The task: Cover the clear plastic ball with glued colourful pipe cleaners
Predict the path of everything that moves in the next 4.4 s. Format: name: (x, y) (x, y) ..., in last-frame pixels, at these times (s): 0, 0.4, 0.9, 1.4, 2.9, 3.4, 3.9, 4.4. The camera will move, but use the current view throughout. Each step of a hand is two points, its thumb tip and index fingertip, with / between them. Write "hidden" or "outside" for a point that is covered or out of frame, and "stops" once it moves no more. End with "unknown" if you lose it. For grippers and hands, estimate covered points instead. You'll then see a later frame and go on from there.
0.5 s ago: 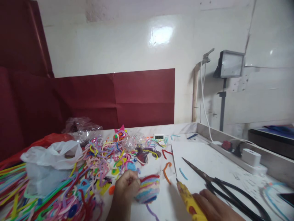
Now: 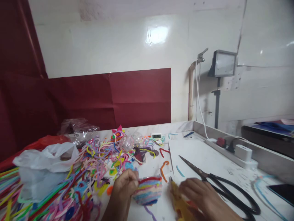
plastic ball wrapped in colourful pipe cleaners: (148, 190) (152, 196) (153, 200) (153, 200) (152, 199) (155, 206) (153, 202) (152, 200)
left hand: (136, 181)/(134, 184) (142, 193)/(140, 191) (143, 197)/(141, 194) (143, 197)/(142, 195) (146, 187)/(149, 193) (151, 193)/(149, 197) (149, 190)/(146, 193) (147, 187)/(143, 190)

